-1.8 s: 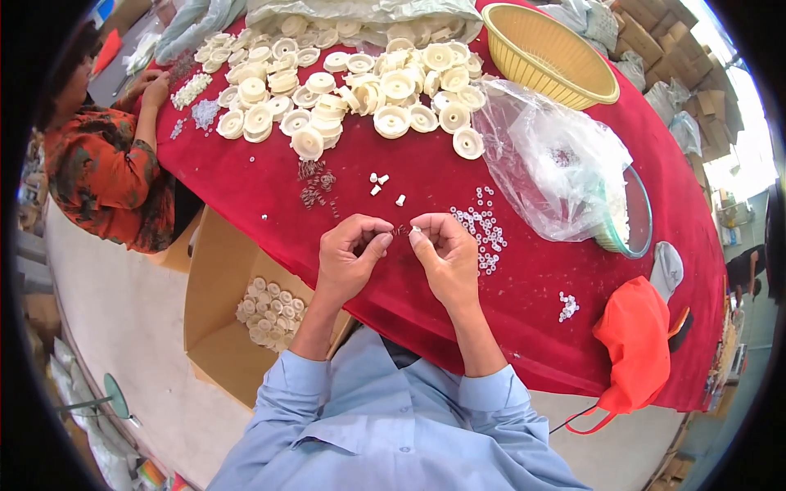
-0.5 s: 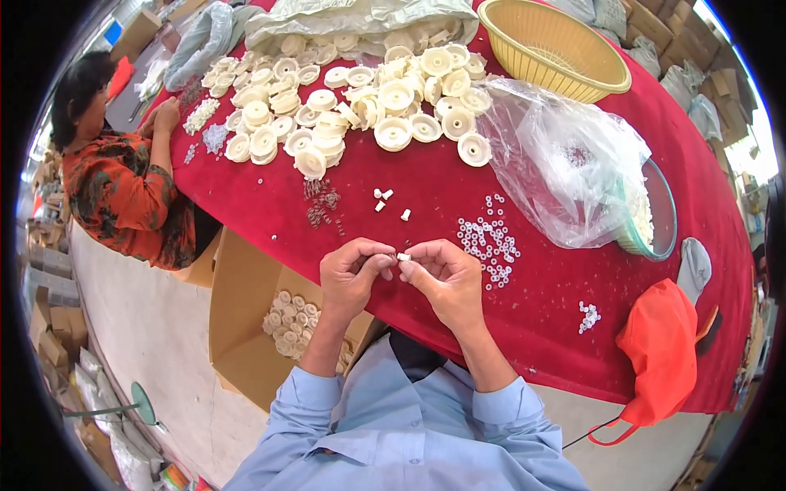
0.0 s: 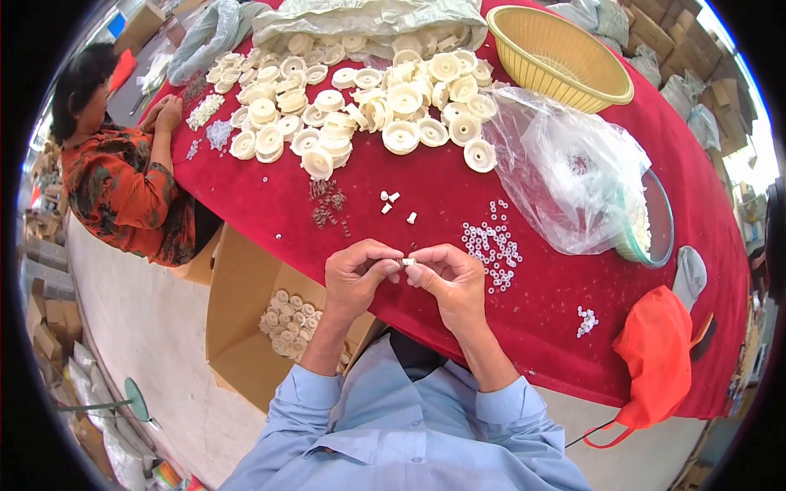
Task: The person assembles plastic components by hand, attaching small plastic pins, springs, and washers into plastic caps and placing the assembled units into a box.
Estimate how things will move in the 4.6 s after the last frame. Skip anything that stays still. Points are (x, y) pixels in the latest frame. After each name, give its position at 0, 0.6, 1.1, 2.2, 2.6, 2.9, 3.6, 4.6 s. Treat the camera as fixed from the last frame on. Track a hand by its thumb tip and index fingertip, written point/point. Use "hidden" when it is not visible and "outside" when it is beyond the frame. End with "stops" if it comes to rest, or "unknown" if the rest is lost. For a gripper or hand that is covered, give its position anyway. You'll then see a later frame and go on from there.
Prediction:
cream plastic cap: (400, 136) (400, 136) (400, 136) (401, 156) (413, 254) (415, 255) (416, 261) (406, 277)
small white plastic pin: (409, 261) (408, 263) (407, 269) (427, 255) (422, 261) (417, 265) (418, 268) hidden
small metal spring: (400, 261) (401, 263) hidden (420, 250) (417, 257) hidden hidden hidden
left hand: (394, 259)/(398, 255) (397, 263)/(400, 256) (400, 263)/(406, 261) (387, 162)/(379, 167) (401, 262)/(392, 267) (402, 267)/(393, 271) (404, 274)/(395, 275) (399, 282)/(397, 263)
right hand: (412, 267)/(412, 256) (412, 269)/(412, 259) (411, 273)/(413, 263) (428, 266)/(433, 259) (424, 269)/(430, 260) (420, 273)/(425, 264) (423, 274)/(432, 255) (421, 286)/(423, 266)

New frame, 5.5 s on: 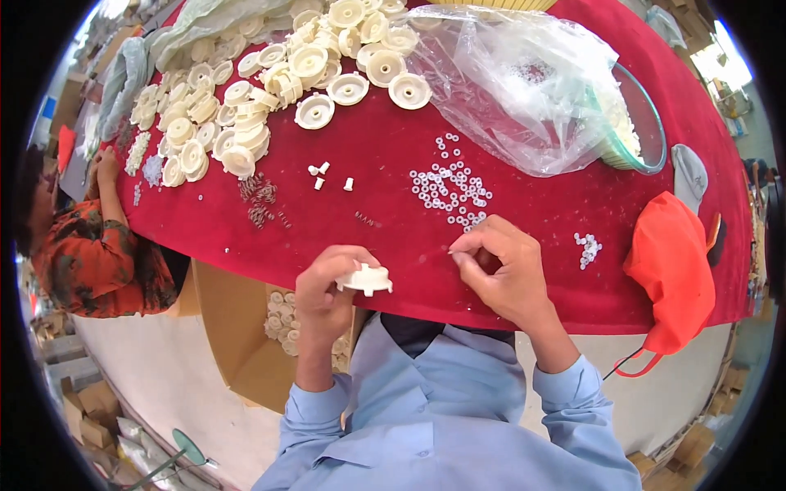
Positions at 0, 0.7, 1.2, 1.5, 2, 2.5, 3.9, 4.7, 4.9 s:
cream plastic cap: (366, 280) (374, 333) (364, 329) (365, 328) (361, 326) (267, 325) hidden hidden hidden
small white plastic pin: (349, 184) (349, 184) (349, 184) (349, 184) (349, 184) (349, 184) (359, 206) (369, 235) (371, 238)
small metal spring: (366, 220) (366, 220) (366, 220) (366, 220) (366, 220) (366, 220) (349, 218) (362, 237) (365, 240)
small translucent washer: (451, 252) (374, 312) (361, 314) hidden hidden hidden hidden hidden hidden
left hand: (360, 274)/(359, 265) (366, 317)/(367, 311) (358, 311)/(353, 301) (357, 313)/(355, 310) (362, 331)/(355, 315) (265, 335)/(257, 322) (350, 228)/(338, 224) (351, 238)/(353, 232) (354, 238)/(356, 229)
right hand: (461, 260)/(461, 253) (385, 314)/(374, 307) (383, 342)/(369, 309) (387, 339)/(372, 311) (388, 321)/(387, 310) (398, 293)/(396, 286) (366, 208)/(365, 198) (383, 232)/(377, 222) (383, 236)/(378, 228)

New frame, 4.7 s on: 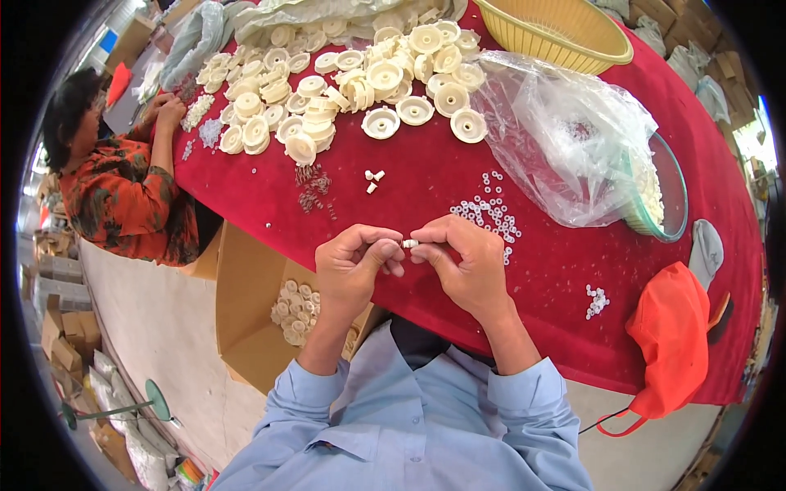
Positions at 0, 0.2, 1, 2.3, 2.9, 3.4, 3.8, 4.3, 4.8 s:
cream plastic cap: (381, 123) (381, 123) (381, 123) (426, 216) (459, 229) (457, 224) stops
small white plastic pin: (410, 243) (412, 246) (425, 237) (431, 226) hidden hidden hidden hidden hidden
left hand: (392, 243)/(395, 238) (395, 243)/(398, 236) (412, 231)/(416, 215) (423, 227)/(420, 208) (447, 241)/(451, 225) (454, 246)/(453, 213) (453, 240)/(450, 213) stops
right hand: (422, 243)/(419, 233) (421, 247)/(419, 239) (427, 248)/(431, 241) (434, 231)/(440, 225) (461, 241)/(469, 217) (464, 223)/(471, 215) stops

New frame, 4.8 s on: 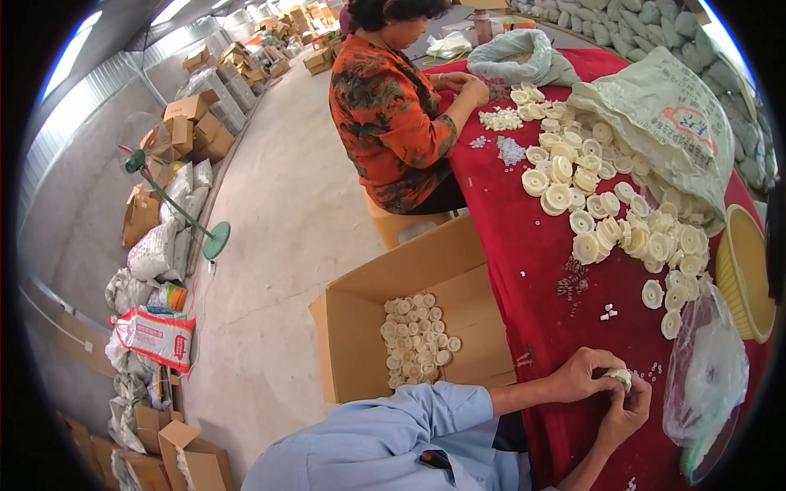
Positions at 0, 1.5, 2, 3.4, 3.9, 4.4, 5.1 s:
cream plastic cap: (619, 378) (611, 398) (607, 383) (596, 426) (591, 416) (607, 408) hidden
small translucent washer: hidden hidden (639, 417) (587, 412) (592, 406) hidden hidden
left hand: (614, 386)/(622, 372) (605, 399)/(612, 386) (593, 379)/(601, 368) (569, 416)/(583, 414) (569, 398)/(585, 393) (570, 402)/(586, 393) (479, 325)/(484, 310)
right hand: (621, 383)/(627, 377) (631, 438)/(638, 430) (639, 422)/(647, 415) (592, 418)/(587, 409) (601, 412)/(590, 407) (600, 409)/(594, 406) (598, 343)/(604, 330)

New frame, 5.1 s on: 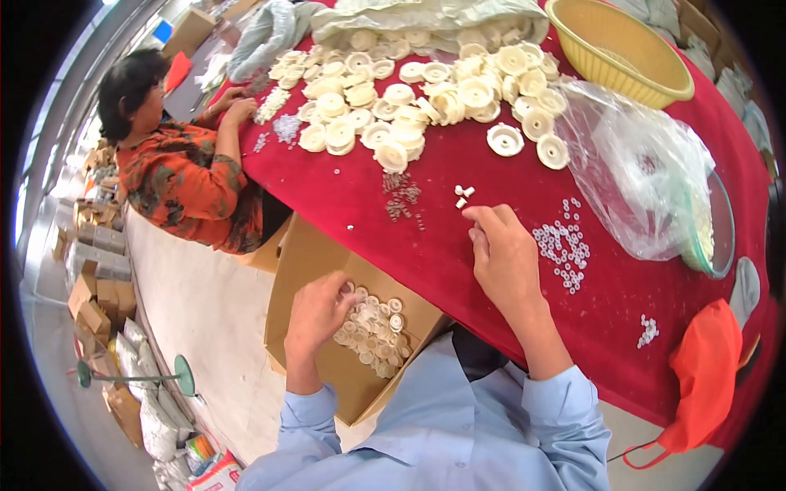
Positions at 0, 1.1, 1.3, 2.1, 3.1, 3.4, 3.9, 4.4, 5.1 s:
small white plastic pin: (461, 203) (472, 191) (455, 193) hidden hidden hidden hidden hidden hidden
left hand: (358, 299)/(352, 284) (381, 173)/(374, 154) (406, 224)/(417, 211) (453, 223)/(449, 213) (446, 228)/(447, 219) (447, 226)/(444, 237) (444, 221)/(444, 212) (449, 219)/(454, 233) (448, 219)/(454, 236)
right hand: (475, 234)/(470, 219) (472, 205)/(475, 198) (466, 206)/(469, 201) (469, 206)/(465, 203) (463, 219)/(466, 221) (462, 221)/(464, 219) (464, 215)/(462, 220) (466, 221)/(462, 219) (465, 222)/(461, 219)

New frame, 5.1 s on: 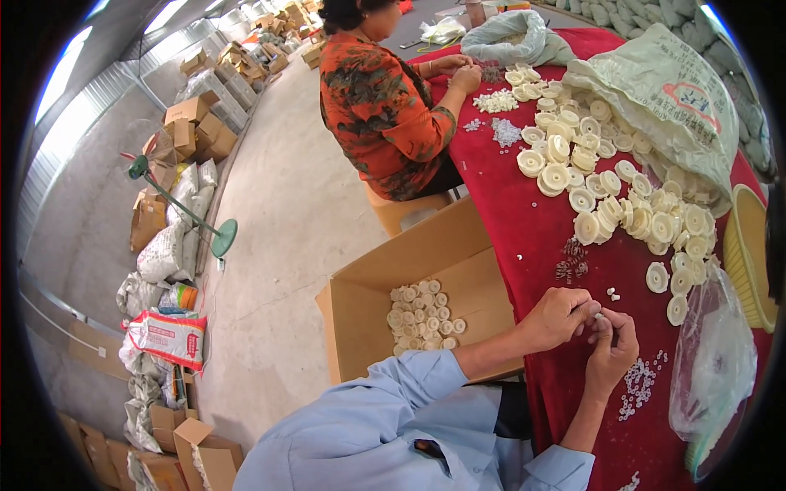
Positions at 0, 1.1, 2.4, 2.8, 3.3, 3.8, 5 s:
cream plastic cap: (586, 228) (586, 228) (589, 233) (599, 233) (587, 327) (591, 343) (583, 376)
small white plastic pin: hidden (593, 306) (606, 306) (610, 308) (628, 313) (604, 369) (582, 383)
small metal spring: hidden (588, 303) (605, 300) (610, 302) (627, 307) (602, 363) hidden
left hand: (597, 305)/(588, 320) (591, 293)/(586, 299) (584, 237)/(590, 217) (595, 236)/(592, 222) (589, 327)/(585, 325) (593, 347)/(590, 340) (567, 381)/(579, 368)
right hand: (604, 316)/(603, 312) (596, 313)/(598, 302) (606, 311)/(608, 311) (610, 313)/(611, 313) (629, 318)/(632, 316) (604, 377)/(608, 373) (581, 388)/(599, 382)

